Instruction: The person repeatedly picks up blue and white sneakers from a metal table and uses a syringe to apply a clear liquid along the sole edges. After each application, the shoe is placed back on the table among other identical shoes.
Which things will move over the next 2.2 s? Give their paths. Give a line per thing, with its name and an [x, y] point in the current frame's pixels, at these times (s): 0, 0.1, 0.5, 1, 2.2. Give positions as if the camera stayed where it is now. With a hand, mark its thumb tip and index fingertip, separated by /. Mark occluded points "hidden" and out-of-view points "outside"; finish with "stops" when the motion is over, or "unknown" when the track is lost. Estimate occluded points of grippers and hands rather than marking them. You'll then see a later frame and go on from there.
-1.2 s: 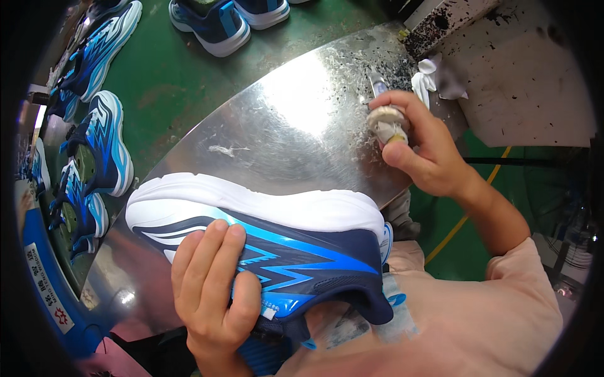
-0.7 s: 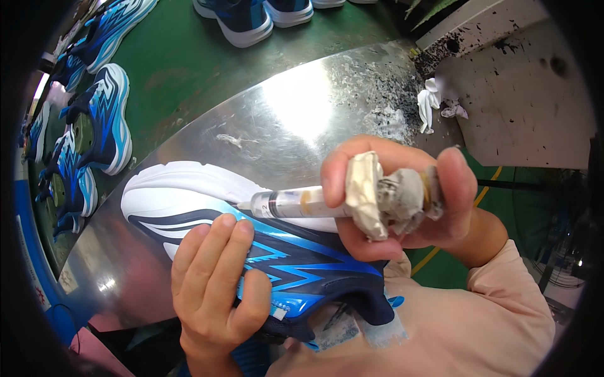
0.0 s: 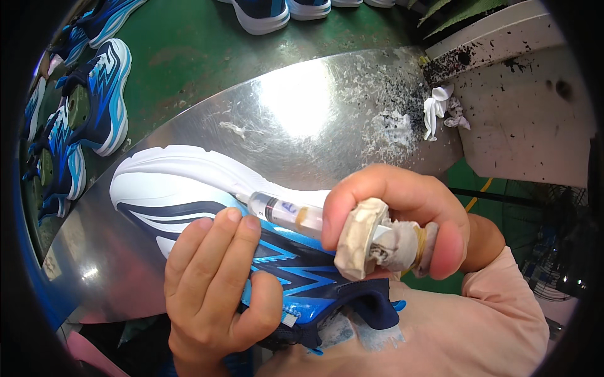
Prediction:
blue and white sneaker: [260, 240] [259, 240] [260, 247] [264, 258] [269, 266]
syringe with taped grip: [335, 229] [335, 232] [406, 71] [226, 138] [397, 101]
left hand: [262, 269]/[257, 281] [262, 269]/[257, 282] [261, 275]/[253, 293] [256, 284]/[249, 303] [246, 294]/[228, 297]
right hand: [527, 222]/[323, 216] [500, 242]/[332, 223] [525, 117]/[341, 67] [230, 197]/[215, 112] [385, 124]/[380, 92]

